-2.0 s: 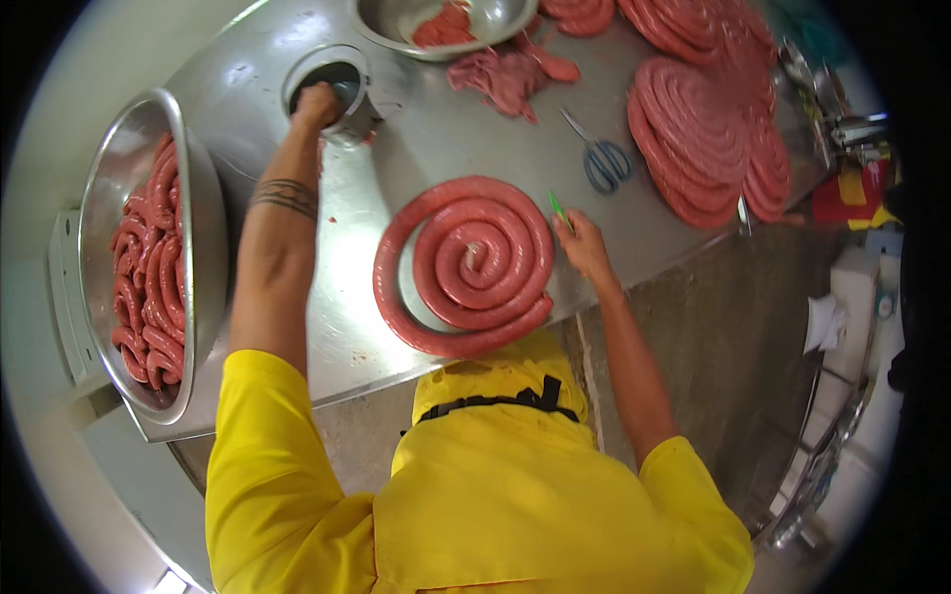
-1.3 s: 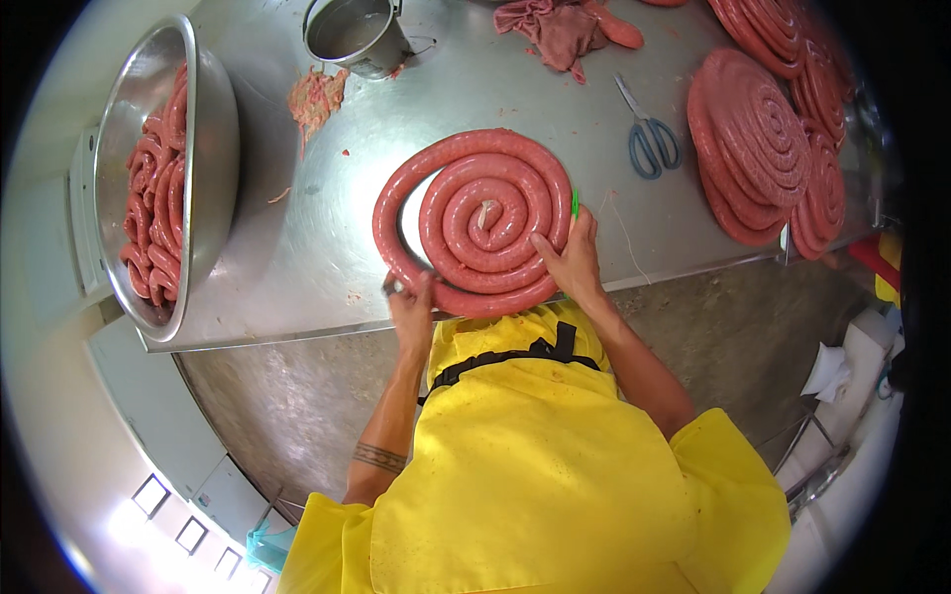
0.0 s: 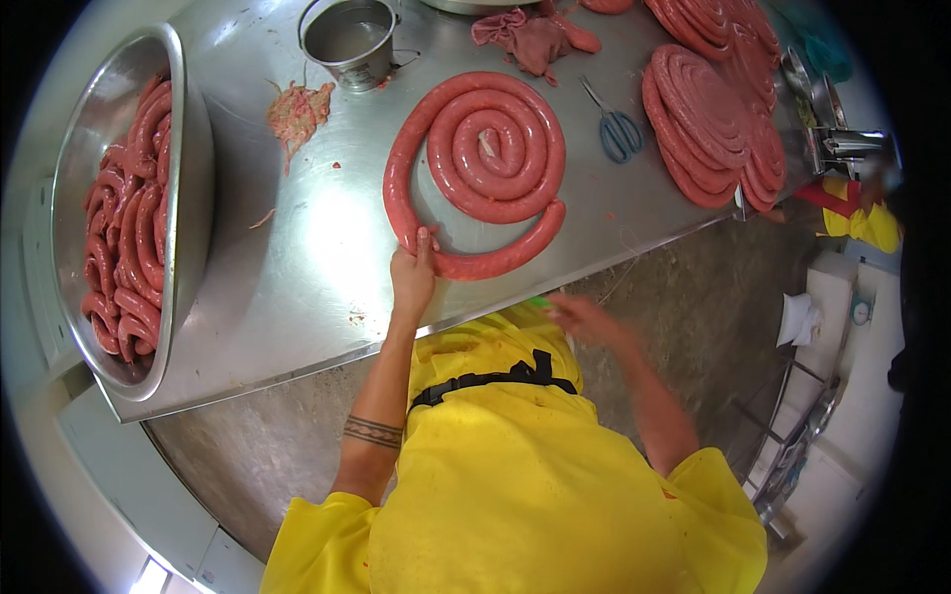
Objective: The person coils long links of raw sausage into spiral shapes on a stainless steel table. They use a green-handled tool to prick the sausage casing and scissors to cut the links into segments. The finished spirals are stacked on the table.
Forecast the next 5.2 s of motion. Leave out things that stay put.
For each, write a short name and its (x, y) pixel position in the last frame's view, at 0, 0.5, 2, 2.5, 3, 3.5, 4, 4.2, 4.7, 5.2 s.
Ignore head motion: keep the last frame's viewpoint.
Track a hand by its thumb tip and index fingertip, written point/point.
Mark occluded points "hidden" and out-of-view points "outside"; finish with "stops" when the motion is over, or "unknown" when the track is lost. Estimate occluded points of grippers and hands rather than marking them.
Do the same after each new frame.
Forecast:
coiled raw sausage: (478, 166) (464, 187) (474, 162) (480, 173) (479, 172) (480, 175) (410, 211) (411, 222) (420, 223) (438, 218)
green-handled tool with twine: (553, 309) (422, 64) (389, 213) (547, 203) (362, 235) (585, 165) (501, 131) (640, 185) (573, 105) (589, 207)
left hand: (417, 228)/(436, 237) (389, 243)/(418, 261) (365, 257)/(355, 248) (378, 253)/(384, 255) (387, 273)/(393, 278) (426, 269)/(439, 277) (515, 268)/(513, 275) (511, 261)/(490, 260) (534, 254)/(530, 267) (532, 216)/(530, 211)
right hand: (549, 318)/(540, 304) (416, 56)/(408, 43) (397, 234)/(384, 220) (515, 175)/(496, 162) (365, 227)/(355, 210) (581, 136)/(570, 140) (504, 126)/(479, 131) (625, 164)/(615, 167) (569, 104)/(563, 96) (583, 213)/(579, 199)

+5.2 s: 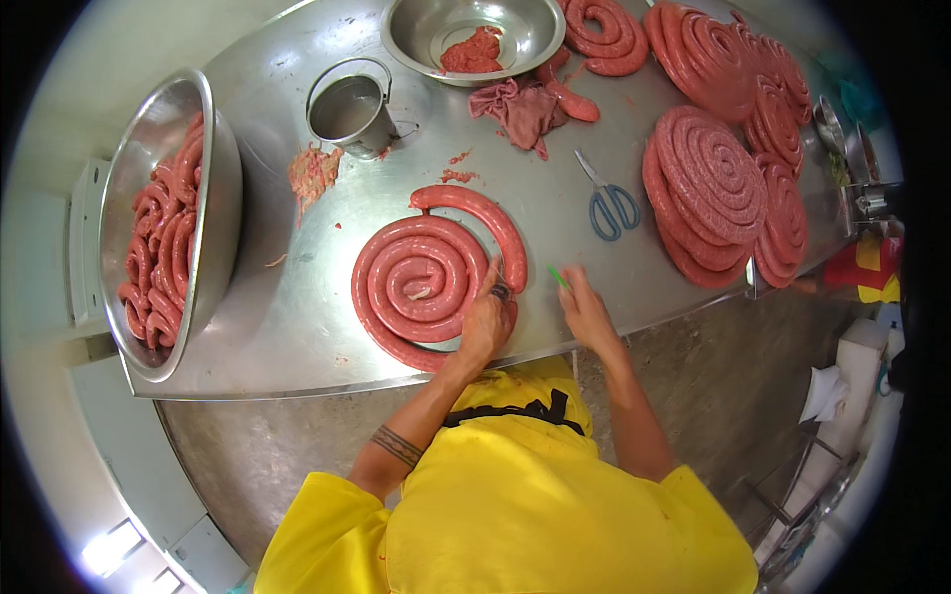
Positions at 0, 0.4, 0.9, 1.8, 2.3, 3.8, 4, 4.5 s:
green-handled tool with twine: (565, 285) (586, 246) (517, 273) (509, 275) (706, 184) (586, 264) (585, 258) (462, 202)
left hand: (509, 290)/(509, 284) (517, 289)/(514, 296) (500, 293)/(497, 290) (501, 294)/(506, 303) (507, 314)/(502, 324) (473, 194)/(458, 184) (492, 192)/(487, 185) (366, 200)/(380, 193)
right hand: (557, 291)/(556, 277) (590, 254)/(583, 247) (520, 294)/(512, 280) (497, 299)/(492, 288) (716, 164)/(715, 166) (581, 238)/(574, 254) (576, 235)/(571, 249) (467, 232)/(465, 205)

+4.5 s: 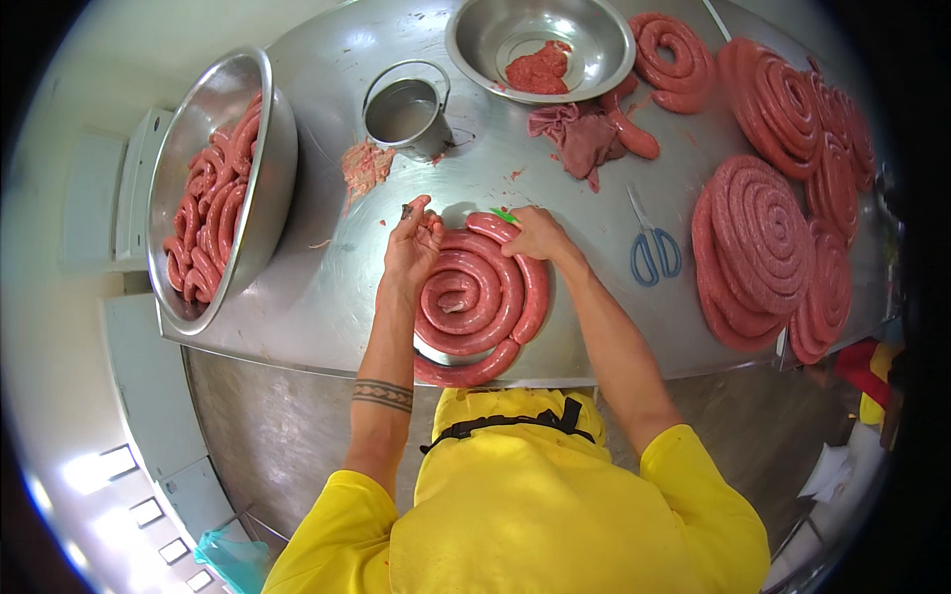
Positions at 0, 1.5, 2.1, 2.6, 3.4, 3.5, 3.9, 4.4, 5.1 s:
coiled raw sausage: (468, 300) (466, 298) (484, 247) (462, 268) (473, 253) (460, 272) (473, 261) (462, 270) (474, 257)
green-handled tool with twine: (508, 218) (560, 344) (536, 380) (455, 229) (392, 268) (407, 232) (534, 359) (389, 237) (437, 283)
left hand: (412, 203)/(427, 198) (413, 332)/(412, 331) (412, 278)/(427, 292) (401, 302)/(421, 314) (399, 296)/(419, 300) (404, 301)/(423, 308) (404, 286)/(416, 296) (414, 304)/(426, 314) (401, 313)/(404, 306)
right hand: (508, 249)/(511, 222) (548, 325)/(562, 308) (529, 388)/(524, 368) (442, 199)/(435, 196) (367, 261)/(375, 263) (381, 221)/(386, 224) (525, 361)/(523, 347) (360, 231)/(365, 233) (437, 291)/(433, 276)

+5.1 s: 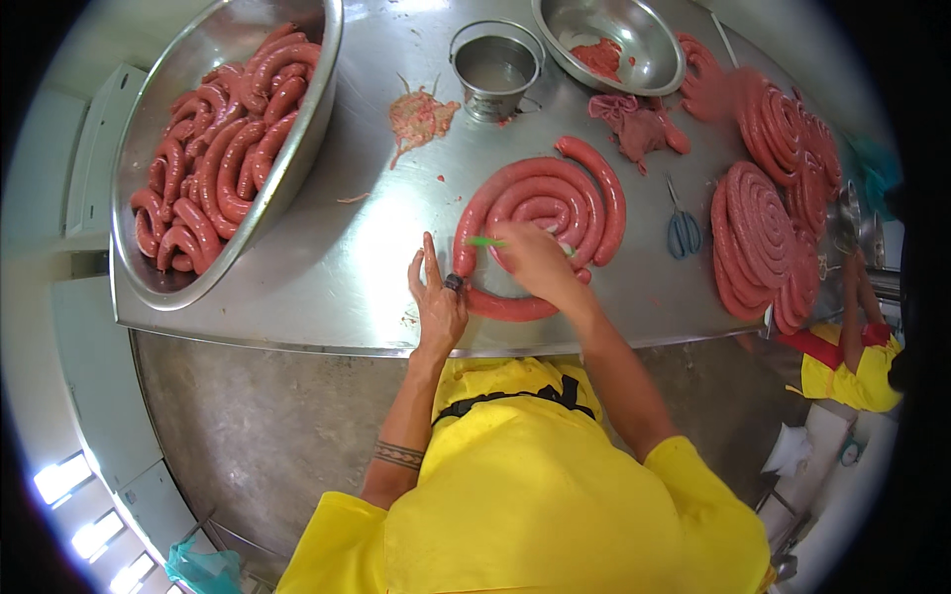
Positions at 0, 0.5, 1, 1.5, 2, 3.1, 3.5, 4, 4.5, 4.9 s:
coiled raw sausage: (538, 223) (534, 232) (528, 230) (527, 239) (524, 235) (522, 244) (518, 250) (509, 241) (529, 244) (551, 252)
green-handled tool with twine: (508, 245) (758, 221) (460, 257) (758, 217) (419, 277) (733, 196) (602, 278) (573, 148) (745, 364) (634, 292)
left hand: (455, 279)/(456, 272) (448, 277)/(456, 283) (423, 274)/(427, 274) (447, 276)/(445, 284) (416, 285)/(416, 276) (451, 296)/(453, 304) (444, 315)/(453, 323) (587, 306)/(586, 310) (612, 316)/(608, 322) (619, 291)/(619, 284)
right hand: (507, 253)/(504, 238) (703, 215)/(692, 193) (455, 274)/(446, 262) (764, 214)/(748, 217) (435, 282)/(423, 276) (709, 173)/(702, 169) (595, 253)/(607, 232) (583, 158)/(582, 141) (744, 361)/(746, 351) (645, 305)/(646, 289)

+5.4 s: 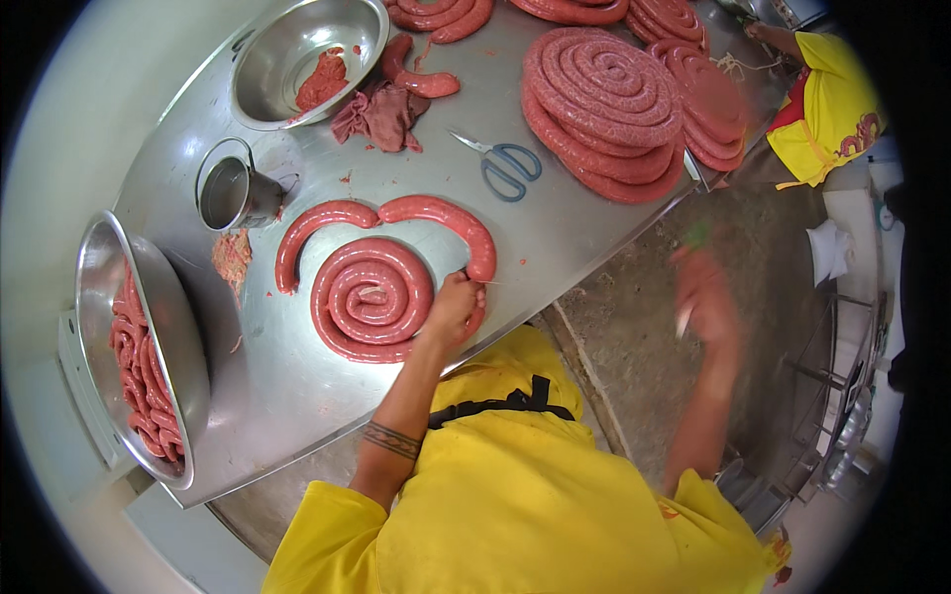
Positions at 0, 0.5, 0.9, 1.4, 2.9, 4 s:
green-handled tool with twine: (689, 278) (614, 319) (475, 283) (516, 257) (471, 292) (513, 262)
left hand: (479, 281)/(482, 281) (469, 295)/(477, 294) (475, 292)/(474, 288) (461, 289)/(458, 282) (447, 283)/(456, 294) (467, 284)/(467, 284)
right hand: (670, 259)/(662, 263) (602, 301)/(603, 290) (496, 301)/(486, 281) (525, 279)/(516, 259) (510, 277)/(516, 280) (517, 265)/(513, 258)

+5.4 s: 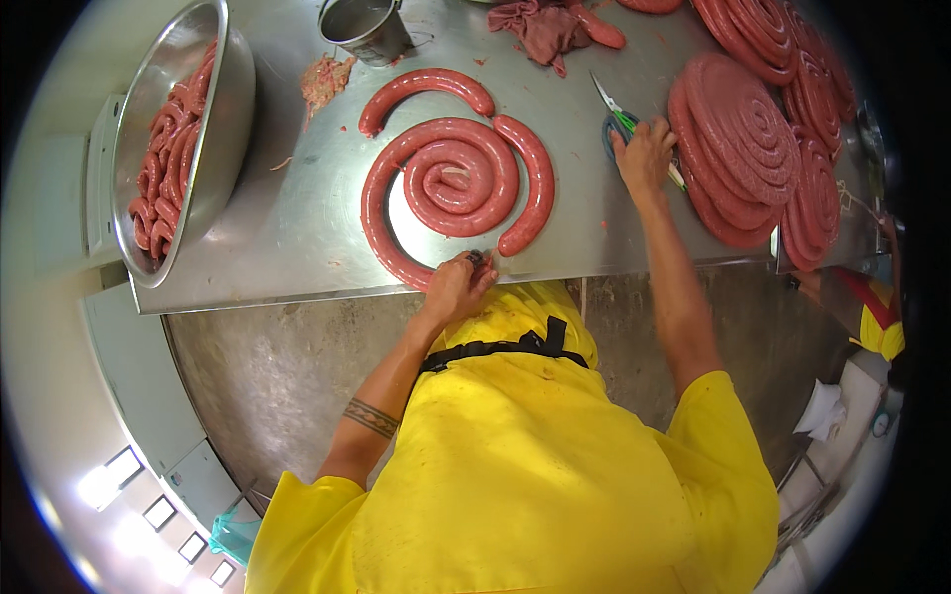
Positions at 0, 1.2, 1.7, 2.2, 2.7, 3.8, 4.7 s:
coiled raw sausage: (450, 186) (444, 195) (444, 195) (444, 195) (444, 195) (446, 166) (459, 159)
green-handled tool with twine: (645, 146) (631, 184) (599, 190) (616, 188) (627, 192) (498, 145) (558, 266)
blue-handled scissors: (615, 122) (618, 175) (634, 134) stops
pair of tied sausage links: hidden (494, 117) (472, 92) (133, 146) (122, 183) hidden hidden
left hand: (492, 272)/(482, 267) (480, 166)/(471, 158) (482, 90)/(479, 83) (107, 114)/(125, 106) (109, 162)/(110, 170) (453, 226)/(461, 240) (406, 206)/(426, 205)
right hand: (622, 141)/(643, 132) (610, 193)/(629, 185) (591, 195)/(604, 189) (613, 190)/(625, 187) (627, 190)/(638, 189) (489, 156)/(515, 127) (557, 250)/(568, 239)

